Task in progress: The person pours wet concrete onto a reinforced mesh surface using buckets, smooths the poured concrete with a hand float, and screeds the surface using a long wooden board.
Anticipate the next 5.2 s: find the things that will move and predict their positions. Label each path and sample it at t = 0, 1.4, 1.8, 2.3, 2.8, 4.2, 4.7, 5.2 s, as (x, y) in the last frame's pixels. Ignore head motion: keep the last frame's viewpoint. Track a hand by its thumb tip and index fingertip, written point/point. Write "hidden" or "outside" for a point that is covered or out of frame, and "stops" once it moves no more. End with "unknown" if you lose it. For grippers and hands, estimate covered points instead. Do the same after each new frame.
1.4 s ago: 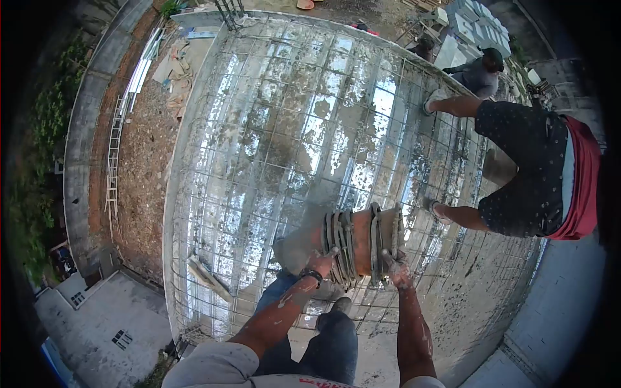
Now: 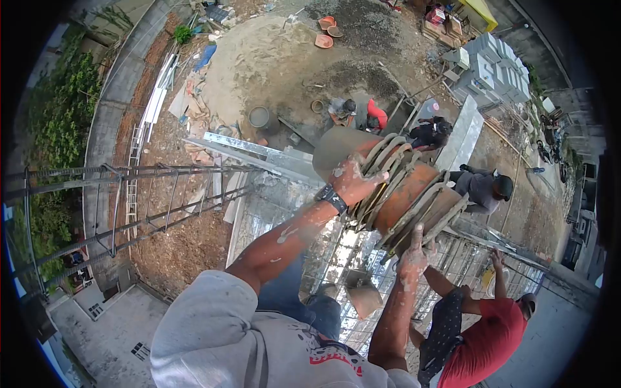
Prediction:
hand float with wooden handle: hidden (367, 297) (322, 353) (265, 385) (263, 384) (251, 340) (257, 339) outside
left hand: (383, 176)/(358, 159) (330, 218)/(321, 202) (329, 290)/(336, 280) (360, 365)/(364, 356) (356, 378)/(360, 372) outside outside/(336, 386) outside
right hand: (418, 226)/(421, 222) (374, 307)/(373, 304) (336, 370)/(334, 366) outside outside (256, 360)/(250, 357) (257, 360)/(253, 358) outside

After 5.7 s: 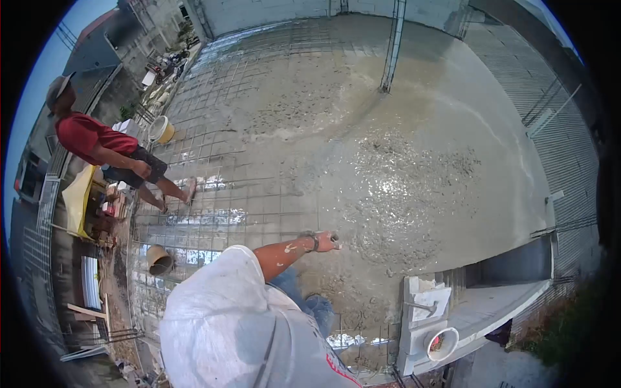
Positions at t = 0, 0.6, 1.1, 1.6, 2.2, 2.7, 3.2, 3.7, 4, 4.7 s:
hand float with wooden handle: (344, 325) (375, 277) (325, 274) (348, 307) (365, 343) (378, 373) (391, 376) (380, 373) (433, 365) (499, 330)
left hand: (342, 248)/(336, 238) (233, 278)/(230, 281) (210, 306)/(211, 307) (205, 299)/(204, 298) (225, 286)/(223, 286) (291, 249)/(287, 246) (398, 245)/(392, 236) (393, 247)/(387, 241) (441, 246)/(436, 240) (475, 232)/(470, 227)
right hand: (367, 354)/(358, 355) (373, 264)/(369, 272) (339, 275)/(342, 283) (347, 297)/(356, 302) (363, 337)/(372, 342) (386, 365)/(381, 372) (394, 376)/(383, 378) (384, 372)/(376, 376) (434, 364)/(424, 372) (500, 335)/(491, 347)

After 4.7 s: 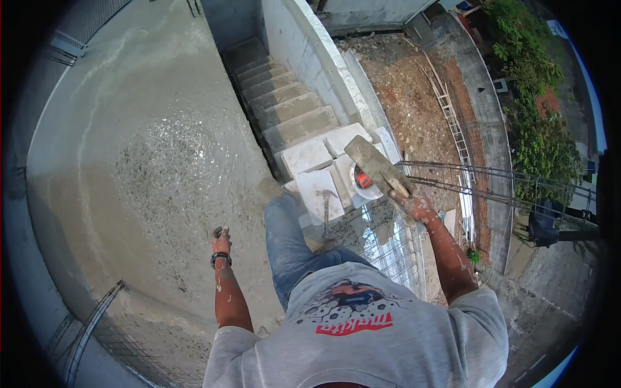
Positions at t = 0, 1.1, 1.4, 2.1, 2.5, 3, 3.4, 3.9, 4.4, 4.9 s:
hand float with wooden handle: (378, 170) (404, 138) (425, 111) (434, 77) (407, 42) (357, 26) (304, 36) (236, 123) (207, 152) (150, 115)
left hand: (227, 227)/(221, 228) (220, 220)/(212, 219) (193, 189)/(185, 188) (180, 177)/(177, 184) (302, 106)/(281, 118) (265, 111)/(253, 120) (248, 134)/(249, 133) (255, 132)/(253, 140) (254, 135)/(251, 137) (246, 140)/(246, 140)
right hand: (392, 195)/(404, 183) (409, 155)/(421, 154) (427, 129)/(438, 136) (438, 76)/(446, 84) (411, 42)/(415, 47) (363, 27)/(364, 27) (313, 35)/(315, 33) (243, 117)/(239, 118) (211, 151)/(212, 151) (153, 117)/(152, 117)

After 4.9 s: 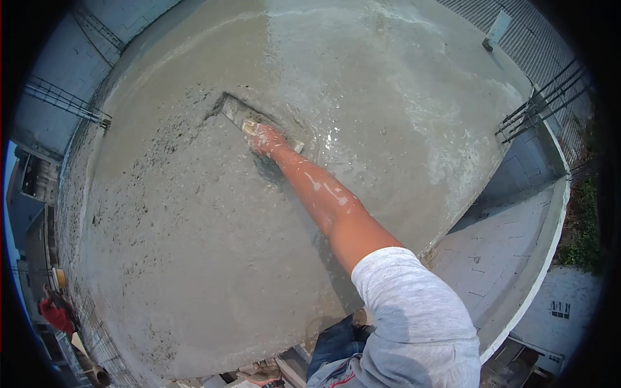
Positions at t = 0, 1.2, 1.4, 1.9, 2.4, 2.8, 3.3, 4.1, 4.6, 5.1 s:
hand float with wooden handle: (258, 127) (174, 209) (167, 185) (223, 101) (348, 80) (216, 175) (258, 133) (299, 261) (361, 171) (452, 148)
left hand: (236, 366)/(249, 351) (228, 340)/(246, 335) (227, 332)/(245, 327) (223, 318)/(241, 314) (224, 325)/(242, 319) (224, 321)/(241, 314) (229, 338)/(244, 329) (238, 358)/(247, 346) (237, 363)/(248, 349) (238, 364)/(249, 349)
right hand: (250, 139)/(256, 134) (164, 205)/(171, 197) (166, 187)/(168, 182) (222, 97)/(223, 94) (345, 57)/(346, 67) (212, 172)/(222, 164) (261, 141)/(262, 134) (302, 277)/(302, 258) (356, 175)/(362, 166) (452, 138)/(456, 146)

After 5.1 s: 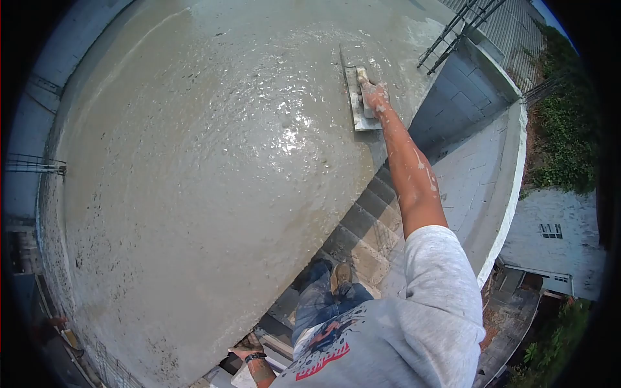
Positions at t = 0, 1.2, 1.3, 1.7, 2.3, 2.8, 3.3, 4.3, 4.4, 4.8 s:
hand float with wooden handle: (362, 89) (179, 349) (161, 335) (117, 231) (216, 67) (155, 197) (147, 298) (164, 356) (178, 371) (141, 335)
left hand: (226, 349)/(232, 333) (231, 349)/(243, 335) (231, 349)/(242, 337) (230, 351)/(239, 338) (222, 343)/(231, 333) (234, 348)/(246, 344) unknown
right hand: (358, 80)/(367, 87) (184, 357)/(183, 348) (165, 341)/(166, 333) (115, 237)/(119, 228) (207, 67)/(220, 64) (153, 189)/(160, 187) (142, 298)/(153, 290) (164, 362)/(160, 342) (177, 376)/(170, 358) (139, 339)/(138, 328)

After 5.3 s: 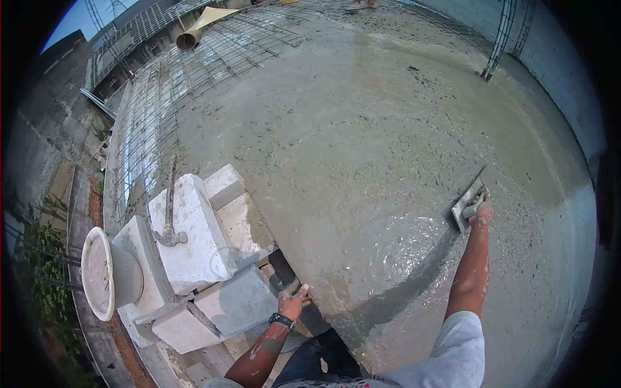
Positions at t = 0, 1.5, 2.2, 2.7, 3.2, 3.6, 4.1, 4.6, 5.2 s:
hand float with wooden handle: (470, 201) (352, 216) (431, 275) (357, 336) (282, 313) (236, 225) (249, 262) (265, 255) (226, 198)
long screed board: hidden hidden (180, 121) (173, 257) (180, 313) (228, 307) (323, 240) (405, 268) (390, 259)
left hand: (302, 293)/(302, 281) (306, 286)/(305, 278) (122, 230)/(187, 218) (196, 333)/(200, 313) (197, 371)/(199, 345) (251, 373)/(252, 351) (330, 359)/(331, 339) (291, 266)/(281, 270) (249, 215)/(241, 222)
right hand: (487, 189)/(477, 190) (359, 212)/(372, 210) (428, 282)/(430, 273) (354, 343)/(366, 337) (289, 306)/(298, 291) (242, 232)/(248, 217) (310, 229)/(319, 235) (398, 307)/(410, 299) (382, 315)/(399, 296)

